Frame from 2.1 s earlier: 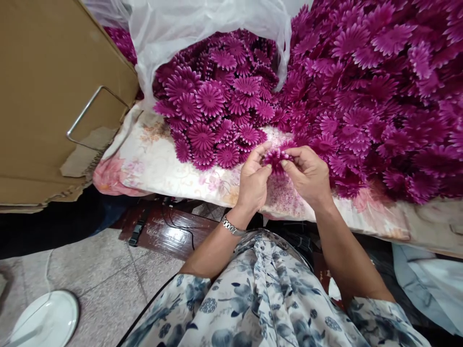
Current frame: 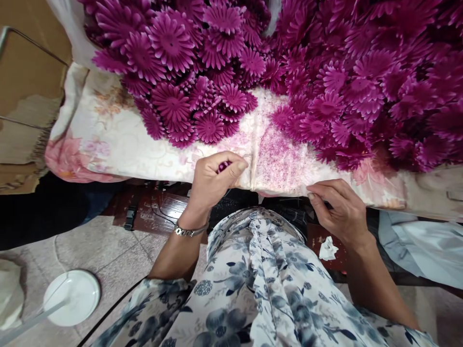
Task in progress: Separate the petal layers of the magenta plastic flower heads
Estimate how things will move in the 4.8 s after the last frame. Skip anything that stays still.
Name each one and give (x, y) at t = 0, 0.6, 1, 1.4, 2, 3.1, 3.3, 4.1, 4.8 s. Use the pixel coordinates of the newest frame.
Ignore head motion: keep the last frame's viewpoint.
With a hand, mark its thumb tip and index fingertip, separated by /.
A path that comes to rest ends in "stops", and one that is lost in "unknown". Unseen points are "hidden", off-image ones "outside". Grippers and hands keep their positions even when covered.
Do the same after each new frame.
magenta flower head (stack of petal layers): (224, 167) (226, 167) (271, 157) (281, 154) (268, 175) (288, 171) (298, 142) (296, 147) (290, 141)
left hand: (245, 161)/(246, 167) (220, 144)/(238, 146) (231, 141)/(254, 132) (258, 204)/(264, 207) (256, 189)/(252, 201) (257, 209)/(250, 219) (256, 208)/(245, 222) (253, 201)/(259, 203) (233, 158)/(243, 160)
right hand: (311, 195)/(308, 190) (293, 184)/(286, 176) (273, 166)/(282, 158) (285, 159)/(289, 159) (271, 166)/(274, 166) (286, 170)/(283, 163) (298, 151)/(295, 149) (297, 156)/(295, 155) (285, 150)/(283, 150)

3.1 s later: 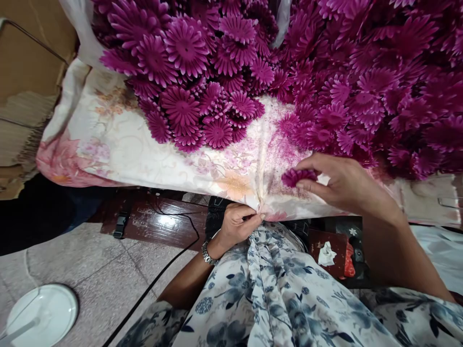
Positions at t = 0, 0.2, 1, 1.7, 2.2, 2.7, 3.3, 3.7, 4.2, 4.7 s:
magenta flower head (stack of petal layers): (297, 177) (306, 150) (304, 154) (299, 148) (277, 151) (285, 152) (291, 151) (298, 151) (293, 156) (292, 157)
left hand: (266, 215)/(258, 226) (265, 215)/(253, 229) (264, 208)/(268, 209) (246, 164)/(254, 166) (250, 158)/(259, 160) (259, 159)/(269, 161) (257, 160)/(267, 162) (270, 163)/(275, 163) (291, 145)/(297, 146) (307, 160)/(307, 157)
right hand: (295, 176)/(292, 170) (308, 158)/(303, 156) (306, 163)/(303, 162) (294, 157)/(291, 157) (278, 147)/(275, 147) (297, 146)/(296, 150) (293, 151)/(292, 150) (298, 156)/(299, 151) (297, 159)/(302, 144) (297, 160)/(299, 164)

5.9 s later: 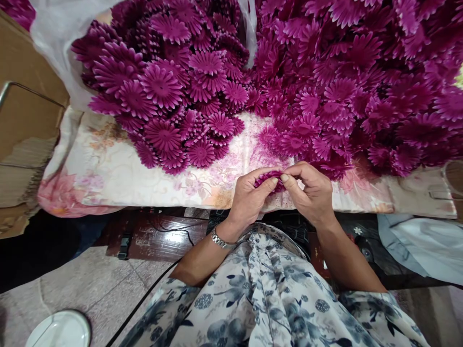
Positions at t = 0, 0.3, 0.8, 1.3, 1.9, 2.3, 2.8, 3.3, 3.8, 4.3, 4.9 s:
magenta flower head (stack of petal layers): (271, 180) (269, 182) (263, 182) (262, 183) (263, 184) (264, 185) (262, 185) (261, 186) (252, 190) (254, 192) (252, 188)
magenta petal layer: hidden hidden hidden hidden hidden hidden hidden hidden (274, 177) (284, 184) (290, 192)
left hand: (279, 178)/(280, 170) (281, 180)/(279, 178) (272, 183)/(271, 187) (272, 179)/(272, 180) (279, 183)/(279, 183) (275, 183)/(272, 190) (278, 183)/(280, 183) (275, 184)/(274, 179) (264, 181)/(264, 182) (269, 184)/(266, 175) (261, 180)/(263, 188)
right hand: (284, 176)/(282, 180) (285, 176)/(284, 180) (279, 180)/(279, 184) (286, 178)/(283, 180) (279, 180)/(281, 183) (280, 184)/(280, 188) (284, 181)/(278, 172) (277, 186)/(277, 180) (289, 183)/(283, 167) (281, 183)/(286, 190) (298, 178)/(297, 191)

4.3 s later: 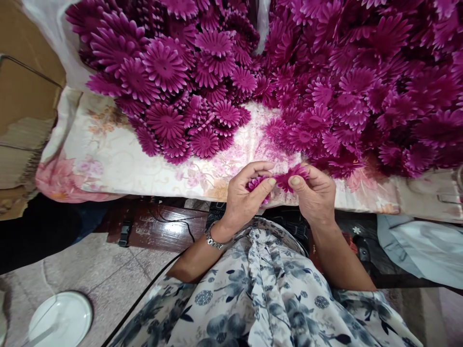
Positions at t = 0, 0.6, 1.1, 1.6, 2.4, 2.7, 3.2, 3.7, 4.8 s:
magenta flower head (stack of petal layers): (259, 185) (257, 181) (266, 162) (269, 179) (277, 181) (271, 184) (272, 175) (274, 175) (280, 179)
magenta petal layer: (291, 178) (297, 187) hidden hidden hidden hidden hidden hidden hidden
left hand: (276, 178)/(273, 168) (267, 173)/(269, 182) (285, 155)/(284, 139) (266, 159)/(284, 156) (287, 180)/(289, 164) (276, 176)/(282, 166) (277, 171)/(280, 159) (281, 174)/(284, 159) (285, 173)/(290, 162)
right hand: (288, 178)/(292, 185) (307, 172)/(303, 186) (328, 155)/(331, 139) (272, 183)/(275, 172) (287, 178)/(283, 178) (296, 173)/(293, 176) (285, 176)/(285, 171) (282, 173)/(281, 178) (289, 176)/(287, 178)

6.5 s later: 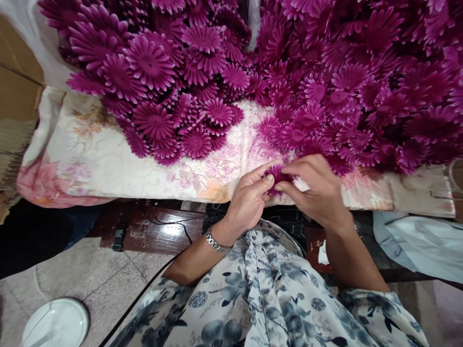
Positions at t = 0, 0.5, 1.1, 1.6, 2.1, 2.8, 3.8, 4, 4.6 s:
magenta flower head (stack of petal layers): (279, 178) (280, 177) (275, 177) (276, 180) (275, 176) (277, 181) (271, 177) (281, 166) (266, 181)
magenta petal layer: hidden hidden hidden hidden (378, 101) (348, 116) stops
left hand: (281, 176)/(284, 162) (287, 174)/(285, 158) (283, 176)/(276, 177) (275, 176)/(268, 180) (276, 170)/(269, 178) (279, 172)/(274, 182) (268, 164)/(268, 175) (272, 158)/(272, 167) (257, 168)/(258, 173)
right hand: (287, 176)/(289, 171) (287, 174)/(283, 175) (285, 175)/(283, 177) (285, 176)/(284, 183) (374, 114)/(381, 104) (282, 171)/(284, 175) (306, 165)/(281, 158) (299, 164)/(285, 154) (283, 232)/(275, 229)

